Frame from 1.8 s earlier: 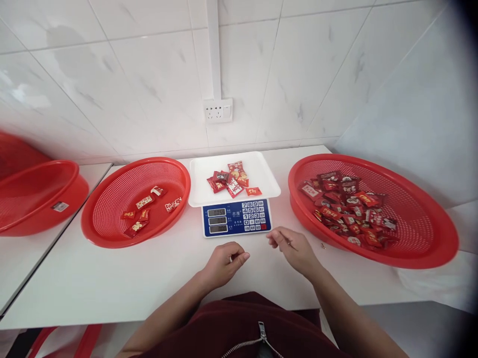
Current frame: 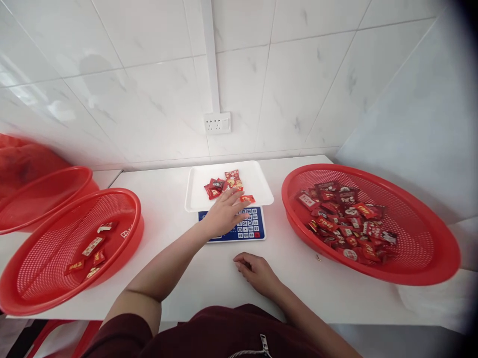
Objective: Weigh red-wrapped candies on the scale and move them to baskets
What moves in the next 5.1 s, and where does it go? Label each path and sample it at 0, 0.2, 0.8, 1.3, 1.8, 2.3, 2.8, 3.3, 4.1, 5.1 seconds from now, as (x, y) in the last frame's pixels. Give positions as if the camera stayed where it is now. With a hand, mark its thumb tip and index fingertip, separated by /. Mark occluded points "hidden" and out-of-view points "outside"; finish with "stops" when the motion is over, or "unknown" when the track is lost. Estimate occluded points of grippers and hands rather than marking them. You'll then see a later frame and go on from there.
red basket: (45, 198) (45, 198) (45, 198) (45, 198) (45, 198) (45, 198) (45, 198) (45, 198) (127, 200) (129, 200)
left hand: (246, 214)/(248, 202) (258, 213)/(256, 199) (244, 204)/(243, 191) (228, 192)/(230, 181) (242, 188)/(242, 179) (245, 198)/(245, 188) (241, 192)/(242, 181) (232, 194)/(229, 176) (169, 203)/(164, 198) (222, 184)/(220, 179)

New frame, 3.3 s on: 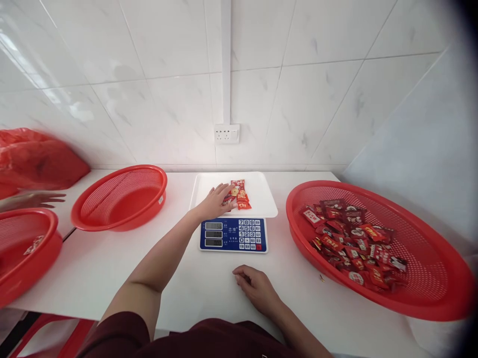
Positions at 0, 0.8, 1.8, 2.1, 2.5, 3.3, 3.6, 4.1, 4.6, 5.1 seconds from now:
red basket: (119, 198) (136, 200) stops
dark red candy: (223, 192) (223, 192) (223, 192) (225, 189) (223, 184) (136, 208) stops
red and gold candy: (216, 199) (216, 199) (216, 199) (216, 199) (216, 199) (216, 196) (215, 192) (213, 200) (179, 204) (149, 207)
left hand: (237, 203)/(235, 185) (175, 206)/(170, 201) (228, 192)/(226, 187) (229, 195)/(228, 186) (225, 188)/(226, 176) (217, 199)/(215, 190) (218, 198)/(216, 190) (212, 196)/(212, 199) (164, 194)/(166, 187) (233, 208)/(233, 202)
right hand: (237, 276)/(233, 277) (237, 275)/(233, 277) (238, 276)/(233, 276) (238, 276)/(233, 277) (237, 276)/(233, 277) (238, 257)/(232, 256) (232, 203)/(229, 194) (215, 202)/(216, 201) (239, 210)/(238, 205) (237, 210)/(234, 206)

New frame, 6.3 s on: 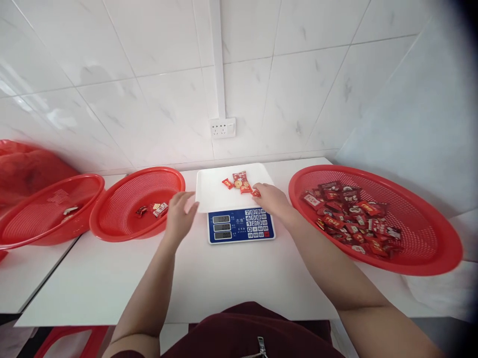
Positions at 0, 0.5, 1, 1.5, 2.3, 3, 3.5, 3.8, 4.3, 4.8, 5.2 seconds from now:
small orange-red candy: (255, 192) (234, 205) (174, 200) hidden hidden hidden hidden hidden hidden hidden hidden
small orange-red candy: (246, 189) (246, 189) (246, 188) (238, 200) (127, 226) stops
small orange-red candy: (228, 184) (228, 184) (228, 184) (228, 184) (228, 184) (217, 185) (181, 192) hidden hidden hidden hidden
red and yellow candy packet: (240, 179) (240, 179) (240, 179) (240, 179) (240, 179) (240, 181) (239, 181) (239, 183) (237, 179) (242, 190) (242, 192)
left hand: (196, 202)/(194, 193) (232, 206)/(232, 203) (182, 198)/(181, 194) (236, 203)/(236, 196) (219, 182)/(218, 181) (212, 179)/(212, 180) (187, 192)/(186, 186) (217, 193)/(218, 186) (235, 185)/(231, 177) (238, 188)/(236, 183) (239, 187)/(238, 187)
right hand: (255, 196)/(253, 190) (243, 205)/(237, 200) (254, 187)/(250, 183) (243, 199)/(240, 193) (247, 187)/(242, 184) (244, 188)/(242, 189) (240, 189)/(239, 189) (242, 187)/(240, 186) (240, 179)/(239, 177) (244, 187)/(243, 185) (244, 189)/(243, 188)

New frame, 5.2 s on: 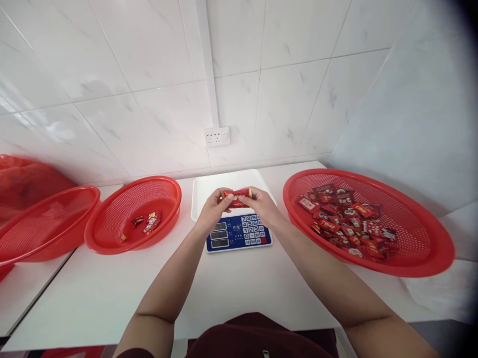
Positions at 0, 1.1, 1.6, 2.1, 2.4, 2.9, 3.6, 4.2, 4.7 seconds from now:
red and yellow candy packet: (237, 199) (153, 220) stops
red candy packet with white label: hidden hidden hidden hidden hidden hidden hidden (263, 234) (243, 207)
left hand: (233, 195)/(233, 194) (191, 222)/(188, 214) (248, 271)/(261, 268) (256, 274)/(266, 276) (256, 272)/(265, 274) (254, 269)/(260, 273) (256, 269)/(262, 272) (246, 207)/(243, 194) (204, 215)/(211, 219)
right hand: (238, 197)/(237, 195) (351, 208)/(347, 198) (333, 226)/(339, 204) (338, 213)/(341, 206) (340, 187)/(337, 181) (320, 214)/(325, 195) (347, 194)/(344, 193) (249, 214)/(241, 206) (235, 196)/(235, 186)

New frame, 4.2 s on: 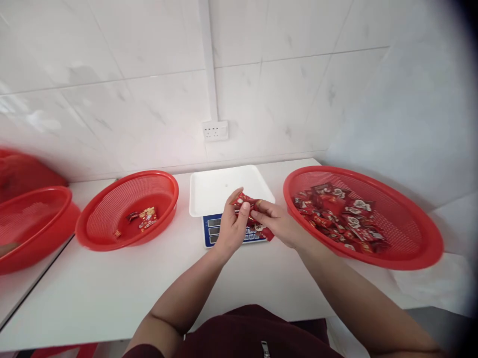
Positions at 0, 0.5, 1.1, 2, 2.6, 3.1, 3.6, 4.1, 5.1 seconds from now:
red candy packet with white label: (261, 229) (242, 202) (235, 198) stops
gold-edged red candy: hidden (204, 213) (248, 256) (224, 187) stops
red candy packet with gold lettering: hidden (208, 228) (243, 291) (244, 270) (262, 244) (246, 188) stops
red candy packet with white label: hidden hidden hidden (246, 283) (243, 267) (239, 268) (214, 197) stops
left hand: (247, 202)/(243, 189) (203, 210)/(210, 214) (247, 264)/(250, 270) (246, 272)/(243, 258) (248, 266)/(245, 252) (240, 267)/(236, 255) (216, 193)/(210, 180) (250, 263)/(246, 276) (249, 253)/(250, 245)
right hand: (249, 209)/(241, 201) (235, 191)/(234, 182) (240, 257)/(247, 260) (249, 258)/(242, 251) (263, 238)/(260, 241) (260, 205)/(259, 195) (300, 236)/(293, 230) (363, 227)/(354, 222) (353, 245)/(340, 228)

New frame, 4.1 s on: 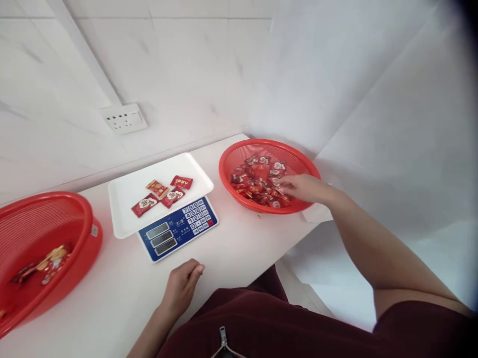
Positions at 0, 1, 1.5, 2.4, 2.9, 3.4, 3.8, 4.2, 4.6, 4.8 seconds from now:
small orange-red candy: hidden hidden hidden hidden hidden hidden (219, 190) hidden outside hidden
small red and white candy: hidden hidden hidden hidden hidden hidden hidden (224, 226) (236, 223) (236, 221)
left hand: (202, 261)/(201, 276) (197, 253)/(198, 243) (199, 257)/(202, 250) (133, 246)/(161, 225) (180, 277)/(182, 237) (174, 285)/(182, 262) (187, 249)/(193, 236) (184, 241)/(185, 240) (28, 344)/(14, 347) (116, 286)/(114, 279)
right hand: (282, 188)/(277, 185) (279, 203)/(270, 193) unknown

